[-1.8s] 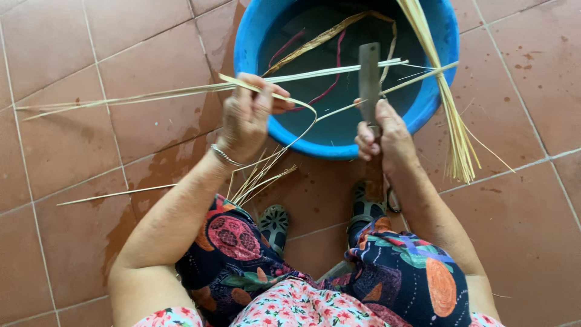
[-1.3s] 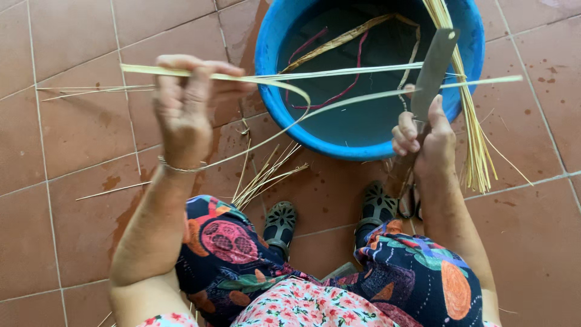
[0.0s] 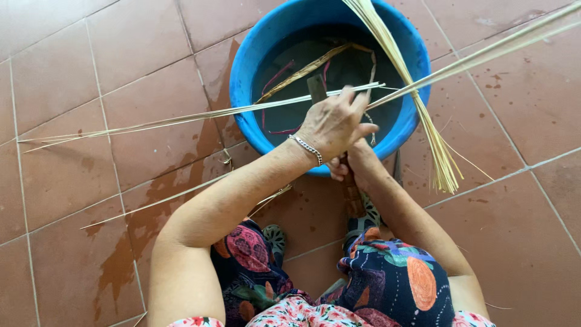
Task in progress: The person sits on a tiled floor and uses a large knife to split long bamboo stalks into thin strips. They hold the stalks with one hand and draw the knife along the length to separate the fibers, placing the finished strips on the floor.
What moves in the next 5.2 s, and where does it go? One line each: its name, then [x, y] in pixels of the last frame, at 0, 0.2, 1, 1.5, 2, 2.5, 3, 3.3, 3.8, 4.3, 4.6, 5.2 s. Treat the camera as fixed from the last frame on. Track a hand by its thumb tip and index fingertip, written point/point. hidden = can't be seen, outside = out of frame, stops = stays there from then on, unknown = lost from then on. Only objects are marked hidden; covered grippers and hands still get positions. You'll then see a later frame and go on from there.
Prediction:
large knife with wooden handle: [337, 148] [342, 143] [379, 118] [344, 146] [345, 134] [380, 120] [335, 150] [337, 147] [335, 148] [355, 134] [362, 130] [345, 140]
long pale bamboo strip: [370, 106] [364, 107] [300, 126] [412, 91] [320, 126] [291, 131] [378, 101] [365, 115] [363, 108] [306, 135] [297, 135] [328, 125]
left hand: [377, 125]/[366, 97] [357, 107]/[347, 107] [272, 66]/[277, 67] [399, 95]/[386, 36] [314, 96]/[310, 101] [219, 83]/[230, 90] [384, 75]/[368, 64] [366, 125]/[362, 100] [358, 102]/[347, 100] [269, 95]/[268, 92] [240, 88]/[242, 88] [329, 113]/[322, 95]
right hand: [337, 131]/[334, 143] [346, 119]/[336, 134] [393, 103]/[363, 101] [341, 124]/[335, 138] [352, 113]/[337, 123] [393, 99]/[365, 101] [332, 126]/[327, 143] [335, 128]/[333, 148] [336, 128]/[327, 137] [362, 114]/[341, 122] [373, 110]/[348, 115] [355, 119]/[334, 134]

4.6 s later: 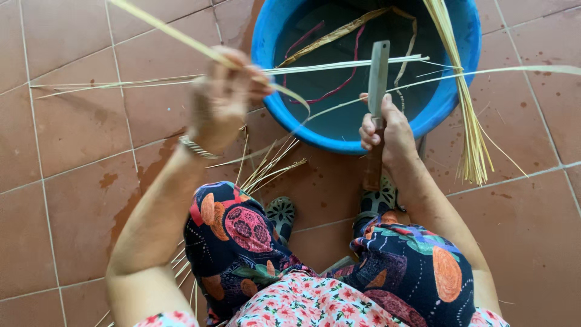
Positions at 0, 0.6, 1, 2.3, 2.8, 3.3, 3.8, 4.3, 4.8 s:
large knife with wooden handle: [376, 115] [357, 125] [368, 124] [284, 199] [386, 117] [410, 79] [410, 78] [409, 84] [403, 83]
long pale bamboo strip: [308, 118] [340, 109] [331, 112] [306, 201] [293, 133] [280, 101] [278, 100] [267, 106] [366, 130]
thin whitish bamboo strip: hidden hidden hidden hidden [442, 98] [434, 53] [425, 51] [425, 56] [390, 71]
left hand: [250, 65]/[253, 65] [343, 96]/[337, 76] [315, 116]/[312, 116] [254, 178]/[245, 163] [275, 139]/[263, 131] [258, 100]/[249, 102] [267, 98]/[272, 89] [260, 103]/[263, 108] [205, 75]/[211, 78]
right hand: [389, 94]/[362, 99] [370, 103]/[346, 118] [387, 106]/[347, 107] [350, 205]/[314, 190] [416, 108]/[360, 109] [438, 57]/[393, 61] [430, 54]/[397, 58] [428, 62]/[400, 66] [413, 73]/[390, 80]

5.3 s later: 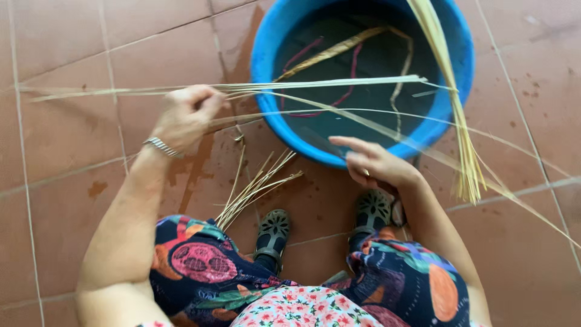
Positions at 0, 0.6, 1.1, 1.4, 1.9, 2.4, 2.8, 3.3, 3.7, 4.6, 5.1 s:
large knife with wooden handle: [424, 114] [453, 121] [473, 128] [372, 120] [423, 124] [398, 130] [341, 145] [440, 133] [360, 145] [373, 161] [373, 162]
long pale bamboo strip: [363, 122] [334, 99] [341, 81] [352, 119] [356, 122] [364, 125] [321, 138] [230, 134] [174, 184] [178, 163] [180, 160]
thin whitish bamboo strip: [399, 114] [350, 120] [366, 124] [430, 142] stops
left hand: [222, 100]/[226, 105] [227, 104]/[233, 135] [201, 100]/[201, 107] [283, 123]/[280, 98] [250, 131]/[249, 129] [202, 124]/[199, 111] [313, 141]/[316, 138] [257, 136]/[258, 128] [336, 131]/[344, 134] [339, 144]/[339, 141] [340, 145]/[339, 142]
right hand: [350, 155]/[333, 140] [480, 106]/[432, 106] [504, 111]/[466, 107] [389, 111]/[352, 116] [446, 111]/[406, 101] [418, 111]/[382, 113] [359, 127]/[333, 118] [470, 121]/[420, 111] [381, 136]/[352, 122] [392, 148]/[351, 135] [393, 149]/[351, 138]

